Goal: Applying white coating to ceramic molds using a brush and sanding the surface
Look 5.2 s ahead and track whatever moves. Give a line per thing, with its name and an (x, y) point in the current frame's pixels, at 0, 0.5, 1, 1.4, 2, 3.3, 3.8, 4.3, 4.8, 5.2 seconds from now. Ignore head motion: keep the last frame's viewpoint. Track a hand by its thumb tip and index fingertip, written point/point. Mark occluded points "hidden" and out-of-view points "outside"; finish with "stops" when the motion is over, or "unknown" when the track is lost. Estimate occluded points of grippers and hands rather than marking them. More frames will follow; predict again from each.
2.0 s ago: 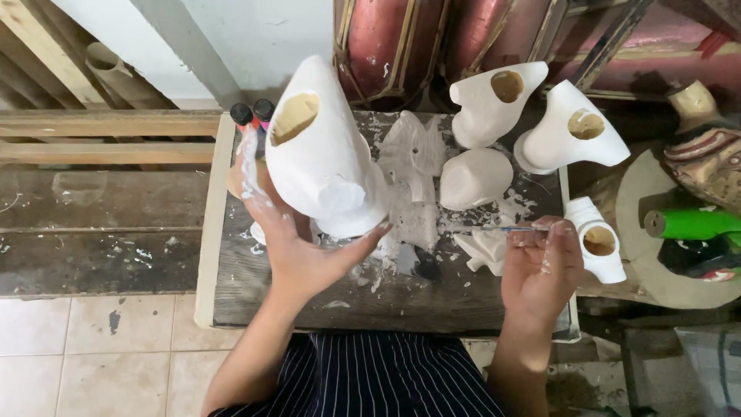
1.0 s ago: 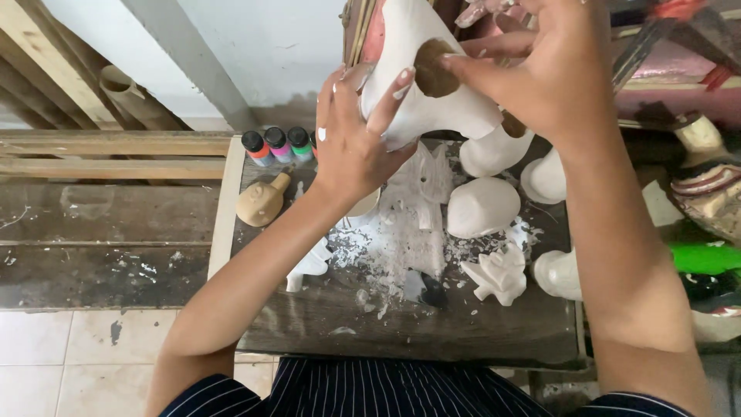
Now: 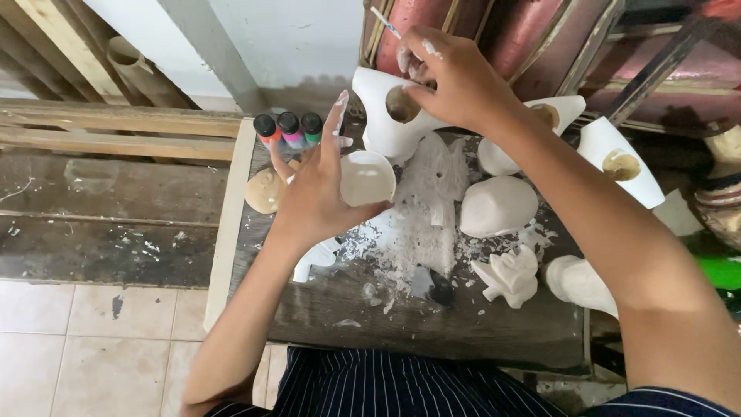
large white puppet torso: (391, 114) (391, 118) (409, 107) (387, 127) (383, 122) (530, 204) (496, 276) (507, 278) (645, 333) outside
thin paintbrush: (391, 28) (386, 40) (434, 27) (389, 54) (384, 51) (610, 104) (558, 186) (592, 189) outside outside
left hand: (392, 208)/(338, 104) (327, 180)/(334, 135) (311, 186)/(318, 158) (313, 194)/(321, 152) (321, 185)/(315, 171) (418, 283)/(393, 247) (470, 312)/(436, 254) (469, 305)/(450, 254) (567, 348)/(575, 293) outside/(667, 363)
right hand: (405, 88)/(412, 69) (399, 94)/(405, 70) (431, 79)/(423, 13) (399, 103)/(398, 76) (389, 100)/(400, 82) (571, 157)/(618, 155) (544, 268)/(584, 258) (555, 276)/(591, 247) (710, 352)/outside outside

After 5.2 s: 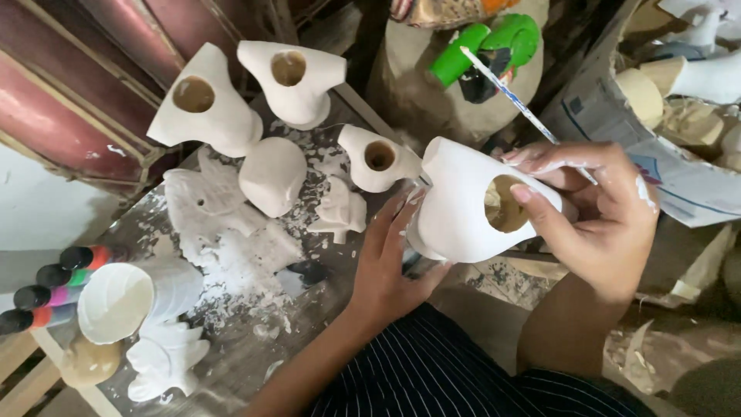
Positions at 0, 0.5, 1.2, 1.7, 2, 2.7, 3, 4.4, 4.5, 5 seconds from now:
large white puppet torso: (475, 206) (475, 184) (466, 186) (461, 196) (462, 193) (455, 90) (406, 83) (382, 99) (393, 91) (469, 38)
thin paintbrush: (527, 114) (520, 128) (512, 131) (505, 139) (492, 143) (484, 23) (421, 21) (403, 21) (407, 7) outside
small white puppet torso: (377, 159) (377, 159) (377, 159) (377, 159) (377, 159) (377, 159) (377, 159) (393, 174) (381, 160) (363, 122)
left hand: (450, 257)/(416, 204) (456, 228)/(436, 175) (448, 228)/(433, 178) (440, 233)/(427, 183) (441, 226)/(428, 184) (394, 198)/(352, 176) (408, 177)/(345, 143) (411, 194)/(333, 154) (405, 186)/(320, 142) (387, 147)/(306, 109)
right hand: (518, 189)/(538, 167) (503, 169)/(521, 162) (498, 173)/(516, 168) (495, 179)/(510, 169) (484, 185)/(506, 174) (481, 70)/(508, 63) (426, 62)/(451, 51) (404, 80)/(436, 53) (412, 70)/(447, 42) (495, 3)/outside

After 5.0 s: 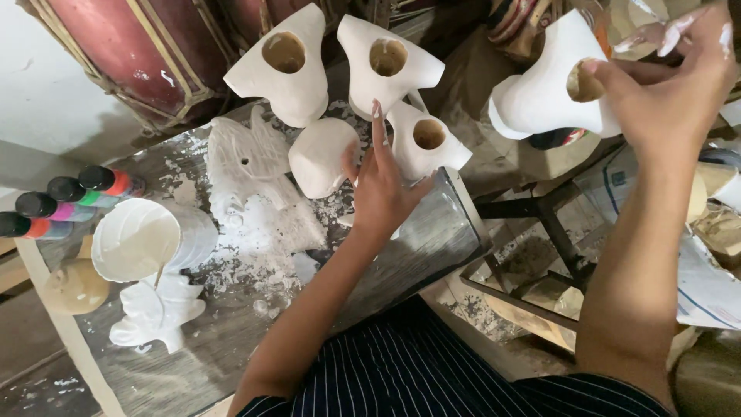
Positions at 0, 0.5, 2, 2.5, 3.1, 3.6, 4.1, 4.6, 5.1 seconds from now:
large white puppet torso: (553, 87) (569, 59) hidden (525, 44) (516, 45) (519, 51) (545, 61) (545, 68) (551, 63)
thin paintbrush: (648, 9) hidden hidden hidden hidden (658, 59) (701, 67) (702, 66) outside
small white puppet torso: (425, 141) (426, 136) hidden (426, 159) stops
green and black puppet head: (556, 136) (556, 136) (556, 136) (556, 136) (556, 136) (571, 105) (594, 114) (590, 113) (583, 121)
left hand: (440, 171)/(376, 117) (440, 163)/(383, 116) (514, 177)/(481, 82) (553, 95)/outside (545, 85)/outside (545, 88)/outside (564, 96)/outside (557, 103)/outside (563, 114)/outside
right hand: (589, 60)/(660, 38) (618, 21)/(678, 8) unknown

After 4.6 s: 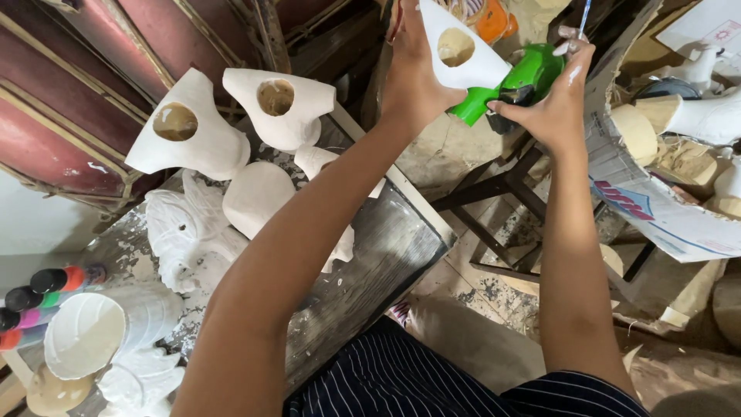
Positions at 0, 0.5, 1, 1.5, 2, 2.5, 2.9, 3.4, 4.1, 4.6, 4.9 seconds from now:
thin paintbrush: (584, 21) (632, 7) (487, 156) (299, 308) (276, 322) (253, 339) (167, 416) outside outside (178, 277) (172, 264)
white torso with bare wooden base: hidden hidden hidden hidden hidden hidden hidden hidden outside (227, 388) (236, 373)
left hand: (462, 92)/outside (471, 102)/outside (323, 154)/(276, 87) outside (192, 410)/(183, 405) outside outside outside outside (243, 407)/(178, 396) (221, 388)/(199, 377)
right hand: (490, 98)/(567, 38) (520, 67)/(627, 22) (472, 208)/(464, 186) (300, 343)/(278, 334) (258, 345)/(249, 346) (219, 364)/(218, 365) outside outside outside (181, 339)/(185, 319) (162, 308)/(153, 298)

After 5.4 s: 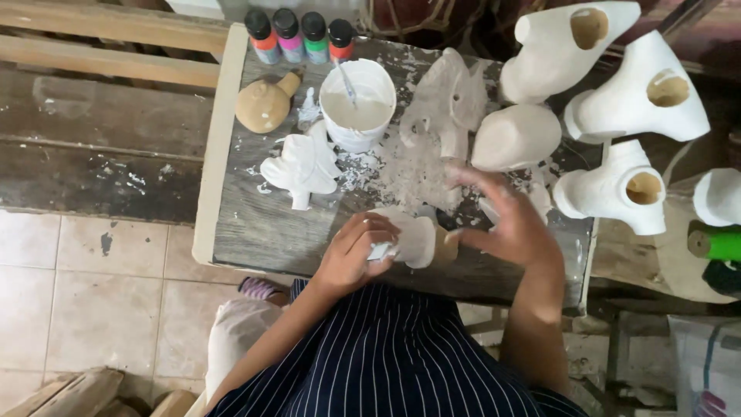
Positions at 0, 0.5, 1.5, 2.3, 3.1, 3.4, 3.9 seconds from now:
white torso with bare wooden base: (408, 240) (419, 220) (394, 222) (417, 211) (409, 213) (416, 193) (402, 183)
dark sandpaper piece: (438, 217) (435, 217) (430, 218) (459, 193) (431, 188) (439, 173) (429, 175)
left hand: (401, 255)/(398, 239) (419, 262)/(397, 226) (354, 182)/(395, 183) (410, 191)/(412, 193) (395, 187)/(404, 187) (402, 164)/(415, 178) (385, 159)/(404, 175)
right hand: (443, 234)/(456, 162) (411, 254)/(451, 203) (431, 231)/(437, 211) (471, 201)/(475, 192) (437, 202)/(427, 177) (448, 188)/(436, 168) (443, 186)/(432, 169)

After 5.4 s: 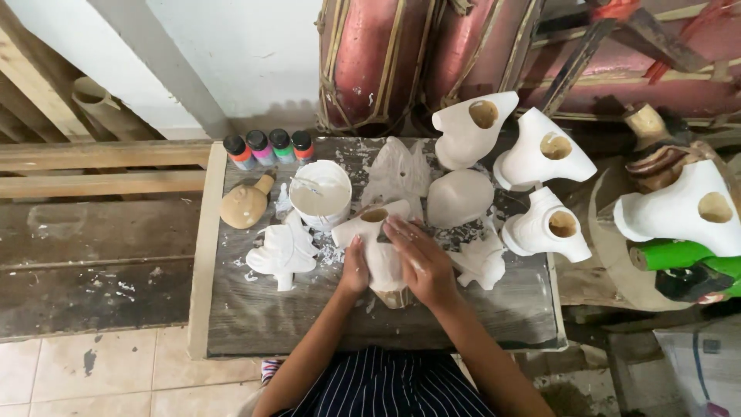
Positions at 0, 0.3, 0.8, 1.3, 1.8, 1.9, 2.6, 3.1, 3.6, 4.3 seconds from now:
dark sandpaper piece: (386, 232) (385, 238) (377, 229) (374, 251) (386, 263) (395, 247) (379, 257) (386, 240) (379, 234) (383, 234)
left hand: (367, 240)/(371, 228) (361, 234)/(374, 235) (363, 232)/(382, 235) (359, 240)/(375, 233) (357, 233)/(367, 226) (363, 222)/(379, 227) (362, 241)/(365, 229) (359, 222)/(379, 221) stops
right hand: (394, 244)/(380, 231) (391, 251)/(380, 241) (389, 244)/(375, 233) (385, 257)/(371, 247) (397, 271)/(380, 260) (408, 260)/(390, 248) (390, 263)/(374, 254) (397, 251)/(382, 242) (391, 246)/(377, 236) (393, 246)/(378, 237)

